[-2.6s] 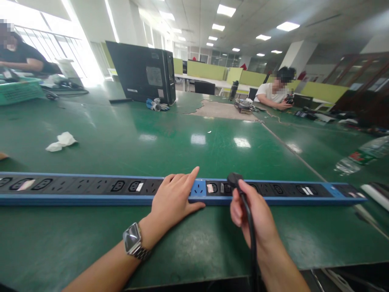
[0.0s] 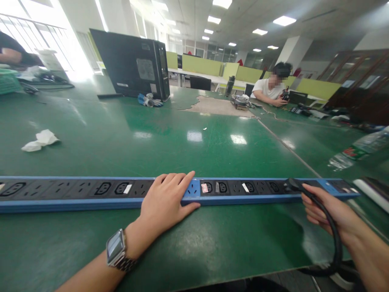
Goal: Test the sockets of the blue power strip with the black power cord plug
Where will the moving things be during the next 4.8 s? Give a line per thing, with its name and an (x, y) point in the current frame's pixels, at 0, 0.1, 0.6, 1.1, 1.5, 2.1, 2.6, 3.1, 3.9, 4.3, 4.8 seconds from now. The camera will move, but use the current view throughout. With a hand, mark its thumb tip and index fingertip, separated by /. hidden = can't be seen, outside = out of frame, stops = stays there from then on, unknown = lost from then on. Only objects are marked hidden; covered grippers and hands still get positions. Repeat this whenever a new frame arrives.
black power cord plug: (293, 186) (293, 186) (295, 186) (291, 187) (183, 200) (136, 187) (146, 187) (140, 190) (191, 184) (195, 189) (234, 188)
left hand: (197, 202)/(195, 173) (197, 202)/(195, 173) (198, 203)/(194, 173) (197, 202)/(195, 172) (186, 204)/(197, 196) (145, 194)/(145, 176) (138, 194)/(155, 181) (133, 197)/(149, 181) (189, 189)/(198, 177) (188, 194)/(203, 182) (228, 196)/(238, 165)
right hand: (301, 186)/(309, 203) (302, 188)/(311, 204) (302, 186)/(311, 204) (299, 189)/(306, 208) (205, 226)/(206, 240) (247, 194)/(247, 189) (246, 193)/(244, 182) (246, 193)/(243, 182) (246, 192)/(243, 181) (246, 193)/(243, 182) (233, 195)/(230, 179)

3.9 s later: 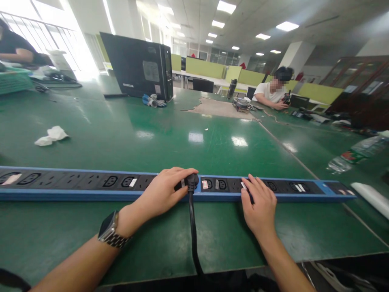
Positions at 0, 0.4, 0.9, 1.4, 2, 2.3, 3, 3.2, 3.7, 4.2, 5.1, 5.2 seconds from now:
black power cord plug: (192, 181) (195, 186) (233, 185) (242, 182) (238, 182) (236, 183) (291, 185) (288, 186) (178, 179) (142, 176) (141, 181) (142, 181)
left hand: (190, 185)/(199, 174) (189, 190)/(203, 179) (227, 192)/(237, 162) (218, 199)/(216, 177) (217, 199)/(216, 178) (217, 199)/(216, 178) (218, 198)/(218, 178) (216, 197)/(216, 178) (188, 182)/(186, 162) (155, 183)/(156, 172) (152, 187)/(154, 174) (151, 190)/(152, 174)
right hand: (244, 191)/(242, 181) (244, 191)/(242, 181) (231, 191)/(229, 176) (237, 178)/(235, 179) (237, 179)/(241, 185) (232, 181)/(238, 187) (285, 182)/(285, 184) (284, 183)/(286, 185) (265, 180)/(261, 173) (254, 189)/(254, 182) stops

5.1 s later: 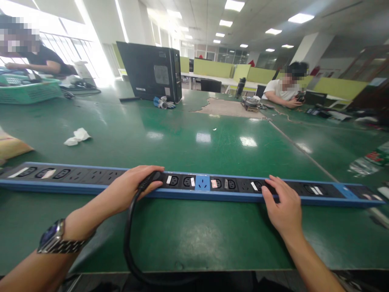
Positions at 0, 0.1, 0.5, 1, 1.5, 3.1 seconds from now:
black power cord plug: (154, 178) (155, 178) (187, 176) (200, 176) (201, 181) (253, 183)
left hand: (164, 183)/(166, 171) (163, 187)/(164, 172) (188, 183)/(191, 172) (200, 181)/(202, 171) (203, 186)/(206, 176) (223, 194)/(218, 176)
right hand: (264, 189)/(265, 182) (264, 189)/(265, 182) (265, 188)/(265, 182) (264, 188)/(265, 181) (264, 188)/(264, 182) (245, 177)/(246, 181)

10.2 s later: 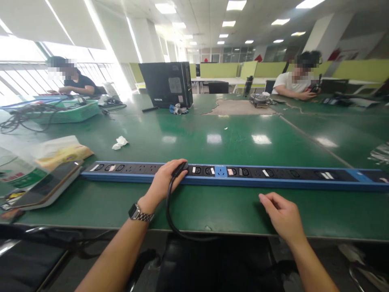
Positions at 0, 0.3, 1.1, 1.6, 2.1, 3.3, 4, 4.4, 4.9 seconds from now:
black power cord plug: (181, 168) (181, 168) (216, 165) (224, 168) (219, 166) (261, 167) (260, 171) (259, 171) (309, 161)
left hand: (185, 171)/(186, 163) (185, 171)/(185, 163) (219, 168)/(220, 158) (222, 172)/(226, 162) (222, 169)/(223, 162) (225, 182)/(217, 166) stops
right hand: (261, 198)/(264, 209) (264, 195)/(265, 205) (261, 196)/(264, 208) (256, 198)/(263, 212) (256, 199)/(263, 212) (263, 163)/(257, 159) (262, 167)/(257, 162) (256, 167)/(254, 162) (312, 156)/(303, 154)

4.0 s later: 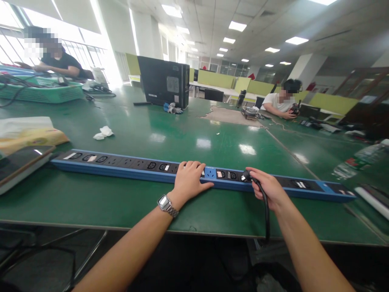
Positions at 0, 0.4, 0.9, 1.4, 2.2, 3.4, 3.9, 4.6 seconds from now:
black power cord plug: (247, 175) (246, 175) (288, 170) (291, 180) (189, 165) (173, 162) (209, 170) (236, 165)
left hand: (213, 183)/(206, 167) (213, 183)/(206, 167) (212, 183)/(206, 166) (212, 183)/(206, 166) (193, 166)/(195, 154) (182, 163)/(180, 157) (213, 173)/(212, 166) (232, 173)/(238, 150)
right hand: (249, 172)/(245, 168) (244, 171)/(242, 167) (291, 165)/(284, 164) (289, 173)/(285, 173) (231, 179)/(227, 172) (234, 203)/(231, 210) (234, 204)/(232, 209) (234, 169)/(233, 164)

